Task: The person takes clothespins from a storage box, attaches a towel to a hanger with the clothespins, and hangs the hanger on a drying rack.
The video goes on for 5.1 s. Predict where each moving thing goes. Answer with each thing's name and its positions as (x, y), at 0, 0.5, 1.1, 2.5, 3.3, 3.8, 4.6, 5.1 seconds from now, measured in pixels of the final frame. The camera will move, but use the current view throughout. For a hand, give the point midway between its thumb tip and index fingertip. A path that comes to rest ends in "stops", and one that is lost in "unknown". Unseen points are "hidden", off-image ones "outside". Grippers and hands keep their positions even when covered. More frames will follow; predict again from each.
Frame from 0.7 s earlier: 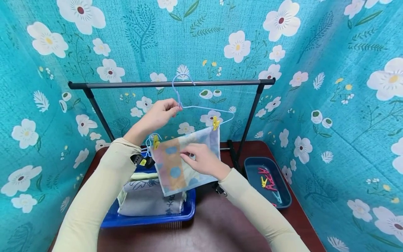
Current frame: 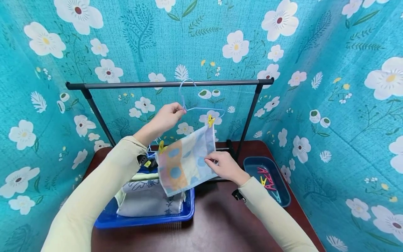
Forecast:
light blue wire hanger: (188, 110) (191, 109) (196, 113) (203, 108) (216, 107) (219, 106) (224, 109) (227, 110)
pastel dotted towel: (187, 161) (191, 160) (194, 161) (205, 151) (216, 146) (214, 146) (224, 148) (225, 149)
yellow clothespin: (162, 146) (168, 149) (172, 152) (190, 148) (210, 145) (211, 144) (214, 144) (215, 143)
yellow clothespin: (211, 121) (210, 119) (216, 121) hidden (223, 106) (222, 107) hidden hidden
left hand: (187, 113) (191, 113) (197, 115) (204, 120) (220, 121) (222, 120) (223, 124) (226, 123)
right hand: (207, 162) (221, 161) (218, 109) (215, 97) (222, 96) (224, 101) (234, 104) (235, 105)

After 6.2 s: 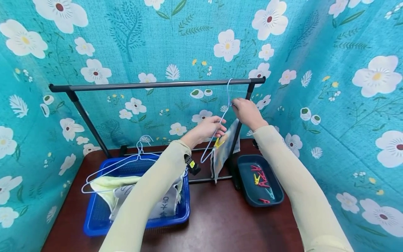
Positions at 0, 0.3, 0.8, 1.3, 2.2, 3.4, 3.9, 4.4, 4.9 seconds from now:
pastel dotted towel: (226, 148) (221, 148) (216, 144) (223, 146) (225, 145) (222, 144) stops
yellow clothespin: (219, 143) (211, 141) (206, 140) (215, 142) (219, 140) (212, 136) stops
yellow clothespin: hidden hidden (233, 112) (236, 111) (239, 110) stops
left hand: (227, 123) (223, 126) (217, 127) (222, 130) (222, 130) (144, 151) (132, 159) (131, 163) (132, 163)
right hand: (235, 105) (234, 105) (236, 108) (254, 122) (261, 166) (262, 179) (263, 183) stops

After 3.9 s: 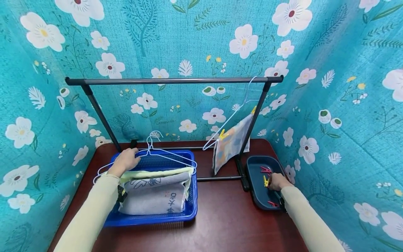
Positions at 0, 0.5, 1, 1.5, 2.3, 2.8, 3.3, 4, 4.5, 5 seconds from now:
left hand: (142, 155) (141, 158) (142, 159) (142, 158) (143, 156) (143, 157) (142, 155) (144, 152) (147, 149) (148, 149)
right hand: (274, 186) (275, 188) (275, 188) (275, 189) (274, 183) (274, 181) (274, 177) (276, 174) (276, 172) (271, 172)

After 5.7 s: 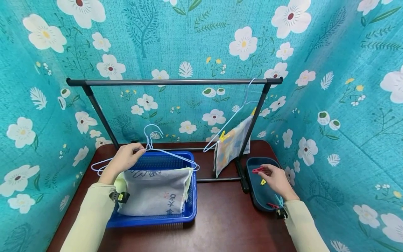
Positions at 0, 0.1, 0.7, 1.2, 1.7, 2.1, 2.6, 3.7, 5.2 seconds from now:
light blue wire hanger: (149, 149) (149, 149) (147, 149) (145, 149) (143, 147) (140, 144) (138, 135) (138, 123) (137, 115)
gray printed towel: (156, 192) (155, 192) (156, 191) (155, 192) (154, 191) (153, 190) (151, 185) (153, 177) (154, 170)
red clothespin: (259, 170) (257, 170) (246, 168) (237, 170) (226, 168) (221, 164) (212, 158) (194, 147) (190, 140)
left hand: (148, 151) (148, 151) (149, 151) (146, 151) (144, 150) (140, 145) (138, 138) (138, 125) (141, 113)
right hand: (263, 170) (262, 169) (251, 168) (240, 170) (230, 169) (225, 165) (217, 159) (200, 148) (194, 139)

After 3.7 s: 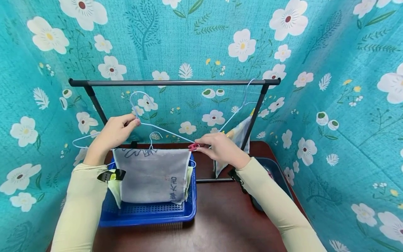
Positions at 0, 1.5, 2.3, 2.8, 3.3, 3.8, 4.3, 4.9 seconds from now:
light blue wire hanger: (139, 123) (138, 115) (136, 111) (140, 111) stops
gray printed towel: (153, 176) (154, 169) (155, 166) stops
red clothespin: (194, 147) (190, 140) (190, 137) (190, 135) stops
left hand: (139, 125) (141, 113) (140, 109) (144, 110) stops
right hand: (199, 147) (194, 139) (192, 136) (193, 136) (193, 135) (195, 134) (205, 133) (235, 131)

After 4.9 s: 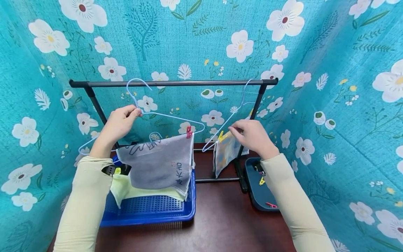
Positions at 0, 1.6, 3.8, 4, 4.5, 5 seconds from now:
right hand: (233, 131) (269, 179) (274, 195) (274, 195) (273, 192) (272, 188)

